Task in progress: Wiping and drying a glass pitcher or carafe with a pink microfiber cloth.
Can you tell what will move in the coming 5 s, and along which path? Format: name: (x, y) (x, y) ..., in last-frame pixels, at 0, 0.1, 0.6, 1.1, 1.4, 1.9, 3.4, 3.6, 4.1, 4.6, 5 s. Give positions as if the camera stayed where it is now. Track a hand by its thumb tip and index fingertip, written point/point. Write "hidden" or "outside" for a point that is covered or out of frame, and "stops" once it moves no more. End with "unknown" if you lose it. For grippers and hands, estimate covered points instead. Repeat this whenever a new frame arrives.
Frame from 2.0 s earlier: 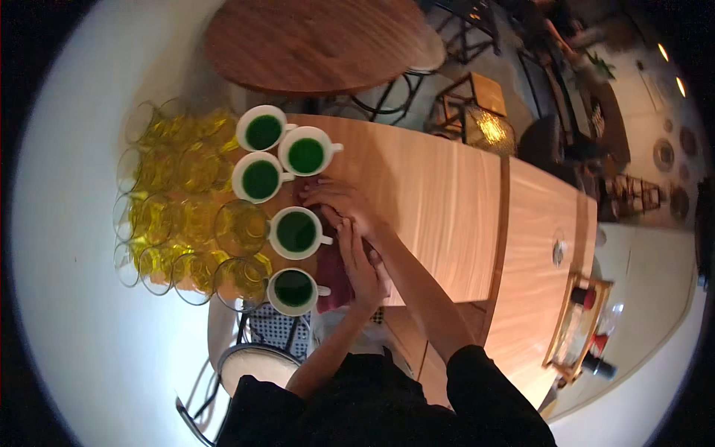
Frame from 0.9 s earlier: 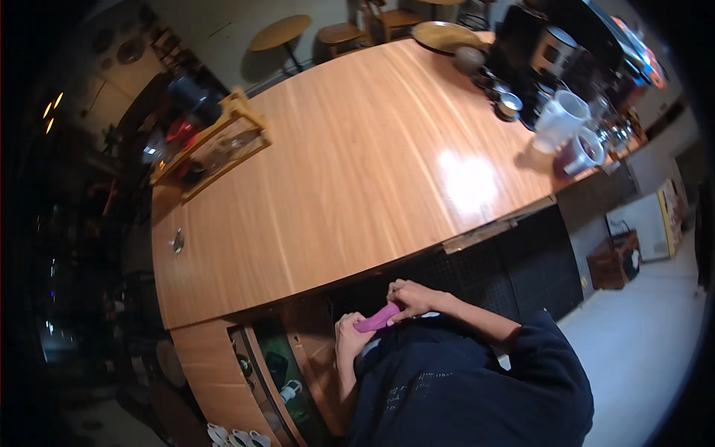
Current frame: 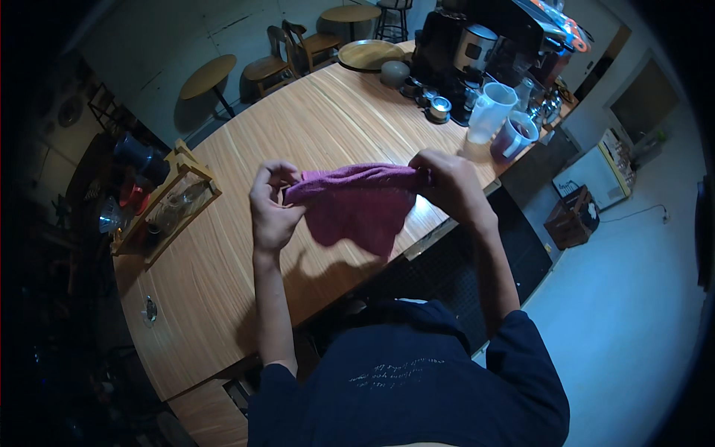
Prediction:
pink microfiber cloth: (355, 201) (343, 180) (346, 215) (337, 165) (317, 133) (302, 109) (406, 188) (378, 157) (319, 108) (321, 112) (390, 203)
left hand: (317, 194)/(295, 171) (304, 197)/(280, 166) (350, 247)/(342, 231) (323, 158)/(307, 141) unknown
right hand: (411, 184)/(418, 173) (409, 178)/(415, 165) (365, 241)/(368, 217) (336, 150)/(337, 129) (316, 120)/(317, 104) (293, 91)/(295, 78) (390, 156)/(401, 133) (362, 133)/(370, 111) (302, 87)/(307, 73) (312, 99)/(313, 85) (379, 212)/(372, 185)

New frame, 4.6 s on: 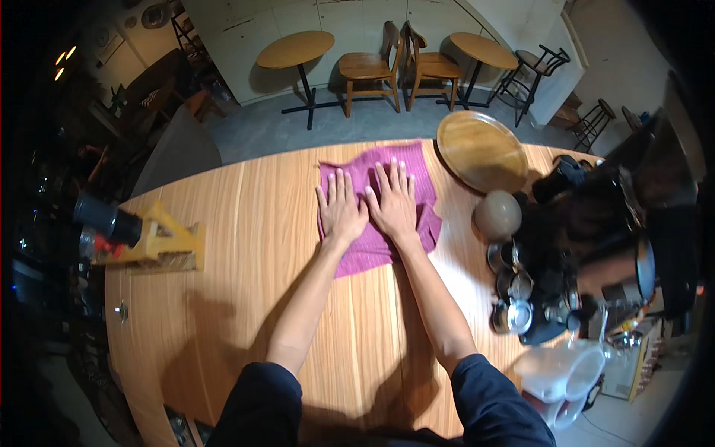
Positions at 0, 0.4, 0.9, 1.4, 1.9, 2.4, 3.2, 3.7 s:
pink microfiber cloth: (374, 209) (375, 395) (244, 385) (178, 364) (323, 310) (439, 327) (352, 194) (348, 242)
left hand: (362, 198)/(344, 173) (366, 399)/(356, 370) (226, 370)/(207, 351) (164, 361)/(149, 355) (311, 283)/(294, 255) (440, 292)/(441, 260) (326, 149)/(309, 134) (331, 221)/(311, 197)
right hand: (369, 188)/(382, 162) (355, 401)/(366, 373) (225, 385)/(221, 358) (164, 373)/(156, 357) (318, 307)/(323, 279) (443, 314)/(456, 286) (334, 153)/(339, 133) (336, 242)/(339, 213)

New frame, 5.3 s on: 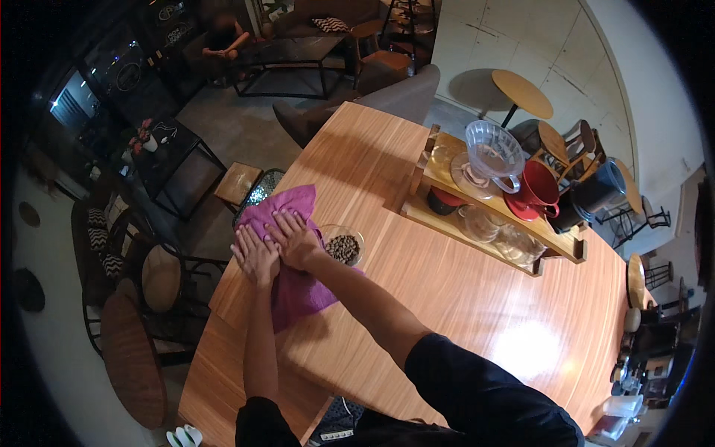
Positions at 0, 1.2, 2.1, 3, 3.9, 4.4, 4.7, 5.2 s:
pink microfiber cloth: (286, 257) (401, 251) (527, 408) outside outside hidden hidden hidden
left hand: (265, 237)/(245, 225) (386, 267)/(387, 237) (529, 414)/(539, 400) outside outside unknown
right hand: (272, 243)/(265, 224) (392, 289)/(400, 262) (527, 415)/(539, 403) outside outside unknown

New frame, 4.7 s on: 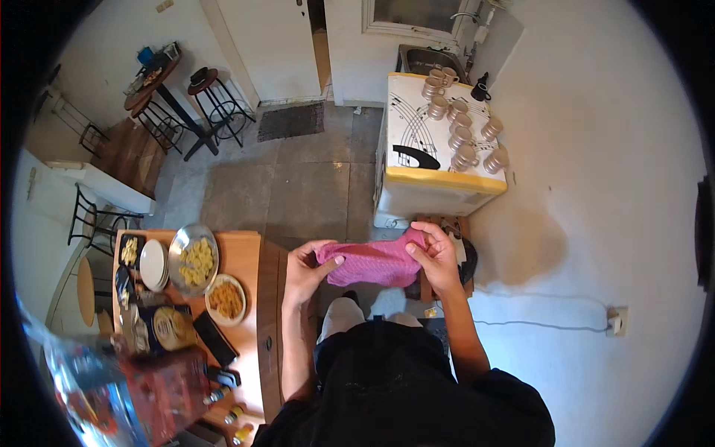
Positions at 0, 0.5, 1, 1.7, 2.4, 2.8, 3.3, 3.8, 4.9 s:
pink microfiber cloth: (371, 261) (366, 123) (354, 79) (363, 35) (432, 6) (429, 7) outside outside outside
left hand: (342, 258)/(338, 246) (303, 152)/(287, 155) (350, 105)/(355, 91) (334, 33)/(339, 36) (421, 7)/(424, 7) (430, 8)/(436, 7) outside outside outside
right hand: (407, 247)/(411, 225) (399, 107)/(404, 99) (347, 61)/(348, 58) (396, 32)/(403, 30) (425, 11)/(430, 10) (433, 5)/(439, 8) outside outside/(432, 1) outside

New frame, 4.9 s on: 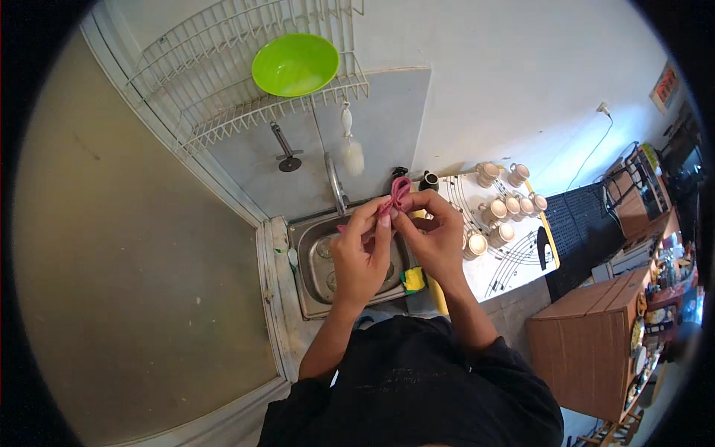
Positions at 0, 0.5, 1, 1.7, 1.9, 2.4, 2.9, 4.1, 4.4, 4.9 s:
pink microfiber cloth: (389, 207) (381, 232) (385, 254) (391, 257) (360, 252) (393, 266) (360, 250) (376, 244) (378, 234) (382, 210)
left hand: (385, 214)/(382, 199) (354, 204)/(325, 178) (408, 272)/(387, 228) (398, 280)/(390, 255) (368, 265)/(367, 256) (377, 272)/(374, 255) (379, 253)/(370, 247) (393, 236)/(384, 237) (358, 232)/(358, 208) (351, 209)/(387, 187)
right hand: (392, 211)/(400, 204) (379, 269)/(388, 204) (382, 264)/(362, 197) (403, 246)/(392, 216) (395, 258)/(390, 198) (400, 272)/(372, 220) (383, 243)/(359, 219) (390, 233)/(378, 188) (382, 243)/(366, 187) (386, 232)/(334, 199)

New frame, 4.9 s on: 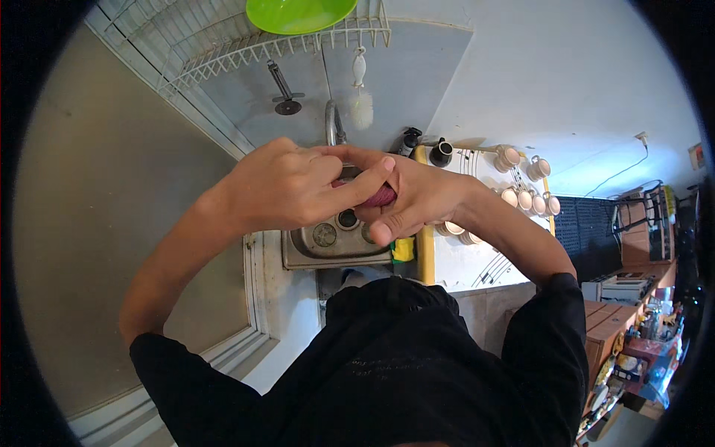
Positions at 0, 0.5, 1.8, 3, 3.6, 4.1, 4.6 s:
pink microfiber cloth: (374, 196) (393, 190) (338, 111) (310, 165) (288, 86) (329, 223) (415, 308)
left hand: (337, 185)/(385, 168) (356, 192)/(385, 172) (329, 89)/(331, 72) (309, 128)/(284, 139) (275, 46)/(266, 86) (331, 192)/(316, 207) (410, 314)/(427, 303)
right hand: (369, 234)/(321, 166) (441, 170)/(351, 158) (315, 131)/(311, 93) (306, 191)/(332, 200) (340, 98)/(341, 157) (325, 225)/(331, 249) (430, 322)/(420, 323)

